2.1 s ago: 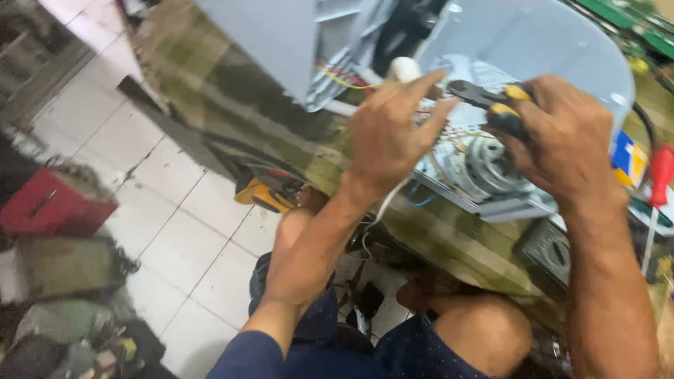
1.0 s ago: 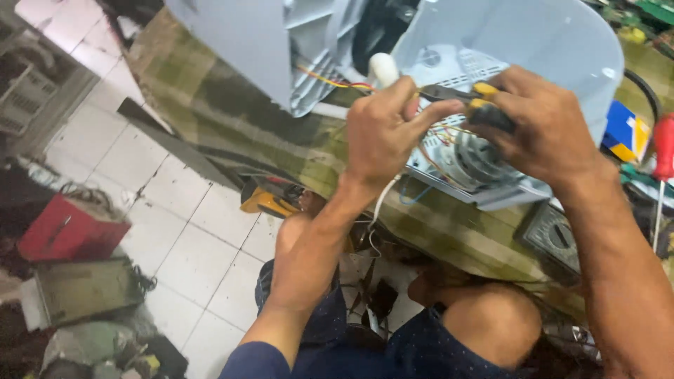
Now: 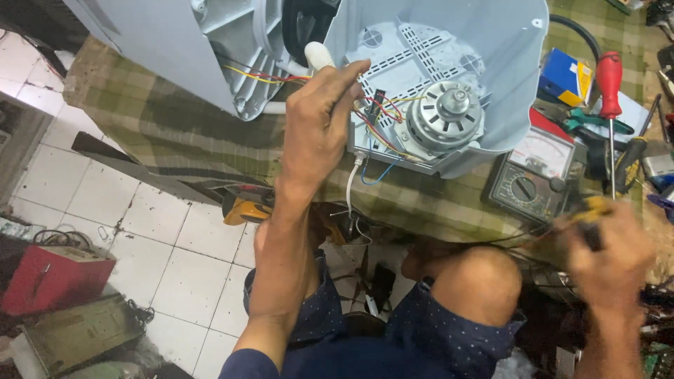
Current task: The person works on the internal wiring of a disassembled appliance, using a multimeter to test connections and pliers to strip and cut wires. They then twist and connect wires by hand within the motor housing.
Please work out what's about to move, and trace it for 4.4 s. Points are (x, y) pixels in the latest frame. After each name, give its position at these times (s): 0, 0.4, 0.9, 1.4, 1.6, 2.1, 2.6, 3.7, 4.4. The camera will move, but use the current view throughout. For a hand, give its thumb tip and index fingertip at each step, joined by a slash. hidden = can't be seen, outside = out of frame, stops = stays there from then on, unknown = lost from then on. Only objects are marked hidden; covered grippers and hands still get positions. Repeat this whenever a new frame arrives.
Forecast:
yellow and black cutting pliers: (586, 216) (628, 168) (622, 163) stops
thin yellow wires: (356, 84) (372, 80) (367, 71) (379, 84) (375, 78) (375, 78) (401, 79) stops
left hand: (356, 87)/(364, 59) (369, 84)/(370, 79) (362, 83)/(367, 79) (375, 83)/(373, 87) (371, 79)/(371, 77) (370, 81)/(369, 83) (404, 85)/(390, 71) (404, 77)/(393, 81) (397, 74)/(392, 81)
right hand: (562, 220)/(583, 224) (619, 166)/(644, 165) (372, 73)/(375, 62) (412, 44)/(419, 80) (391, 76)/(403, 52) (428, 47)/(449, 60) (405, 68)/(417, 68) (408, 63)/(426, 68) (401, 65)/(416, 67)

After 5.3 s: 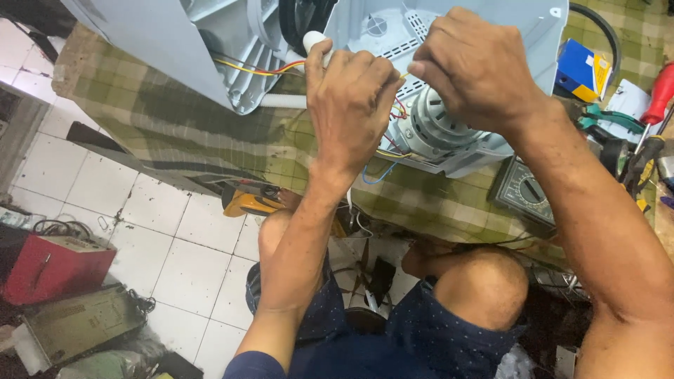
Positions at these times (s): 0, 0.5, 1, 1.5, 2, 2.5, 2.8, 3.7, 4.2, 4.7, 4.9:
thin yellow wires: (404, 74) (402, 71) (403, 71) (404, 74) (399, 69) (380, 83) (379, 85) (386, 79) (395, 64) (397, 70) (397, 71)
left hand: (400, 72)/(387, 81) (398, 71)/(391, 75) (397, 73)/(389, 80) (406, 81)/(397, 66) (374, 87)/(363, 77) (365, 85)/(360, 94) (373, 85)/(373, 89) (385, 82)/(383, 78) (381, 65)/(382, 64) (393, 70)/(394, 73) (395, 75)/(393, 75)
right hand: (409, 59)/(430, 63) (399, 71)/(405, 54) (422, 43)/(449, 57) (414, 59)/(440, 64) (418, 44)/(433, 45) (372, 86)/(375, 60) (382, 61)/(397, 78) (384, 65)/(416, 68) (411, 57)/(420, 53) (395, 62)/(409, 63) (392, 64)/(409, 66)

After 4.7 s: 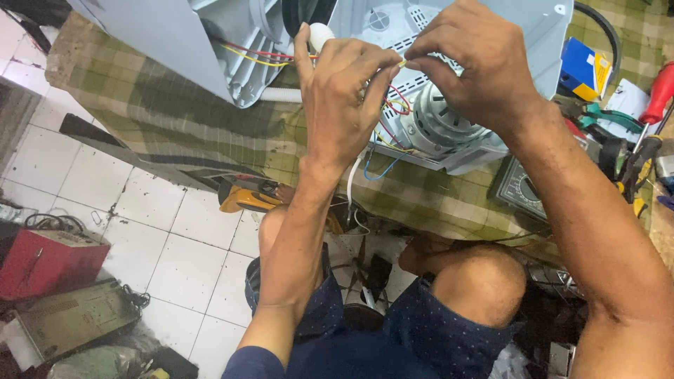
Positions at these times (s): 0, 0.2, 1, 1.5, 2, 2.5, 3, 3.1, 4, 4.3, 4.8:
right hand: (400, 55)/(414, 57) (397, 57)/(414, 59) (401, 58)/(414, 58) (399, 60)/(413, 62) (399, 61)/(411, 61) (398, 60)/(410, 58) (399, 57)/(408, 55) (398, 59)/(403, 56) (391, 74)/(408, 67) (398, 65)/(416, 67) (409, 65)/(420, 70)

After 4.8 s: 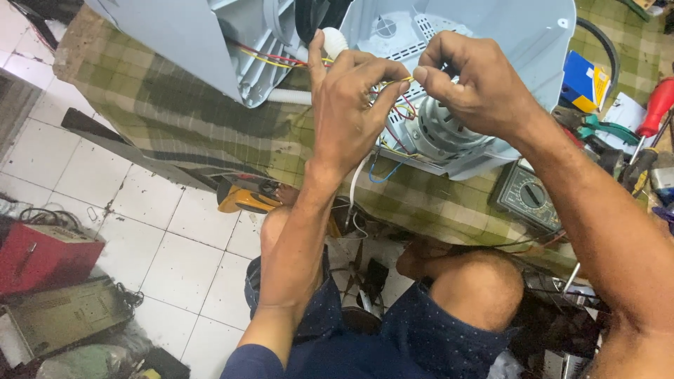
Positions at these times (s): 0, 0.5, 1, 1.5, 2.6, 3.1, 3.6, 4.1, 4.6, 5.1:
right hand: (419, 72)/(429, 77) (407, 67)/(415, 82) (432, 45)/(414, 70) (416, 56)/(415, 79) (429, 60)/(431, 67) (436, 54)/(421, 80) (420, 67)/(419, 81) (418, 82)/(425, 89) (425, 56)/(424, 70) (424, 58)/(416, 77)

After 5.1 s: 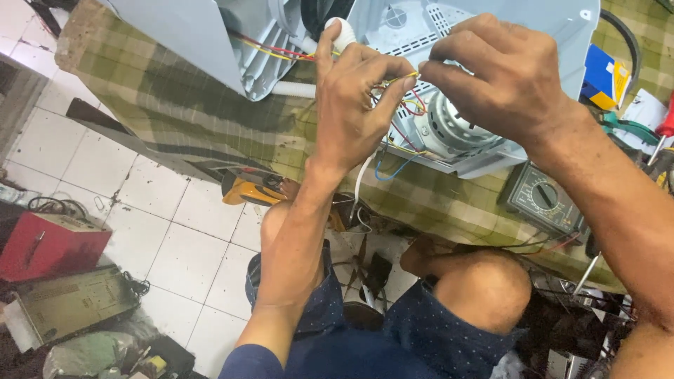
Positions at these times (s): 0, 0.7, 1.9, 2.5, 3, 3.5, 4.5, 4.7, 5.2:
right hand: (437, 51)/(427, 71) (436, 54)/(439, 62) (422, 80)/(432, 85) (439, 49)/(431, 70) (431, 58)/(431, 72) (434, 56)/(440, 77) (425, 61)/(438, 77) (418, 79)/(434, 88) (428, 63)/(433, 57)

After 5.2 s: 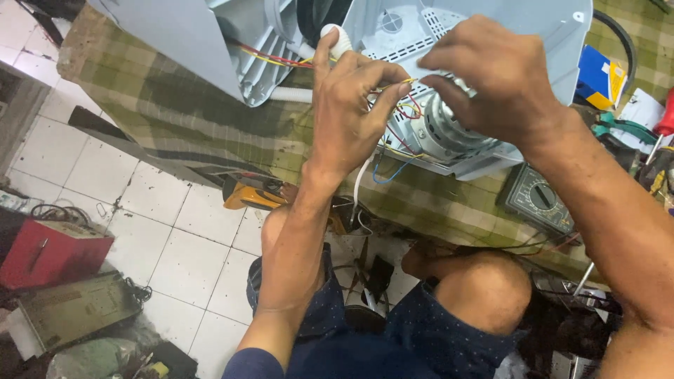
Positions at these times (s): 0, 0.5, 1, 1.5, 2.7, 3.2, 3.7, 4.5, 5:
thin yellow wires: (409, 81) (408, 81) (408, 74) (408, 70) (404, 71) (389, 72) stops
left hand: (409, 82)/(404, 81) (417, 82)/(408, 81) (415, 75)/(412, 74) (407, 73)/(407, 68) (409, 75)/(407, 69) (425, 162)/(418, 175) unknown
right hand: (421, 68)/(426, 63) (419, 67)/(432, 68) (411, 79)/(411, 57) (410, 86)/(424, 59) (524, 17)/(514, 54) (610, 98)/(634, 76) (573, 75)/(623, 61) (612, 148)/(653, 138) unknown

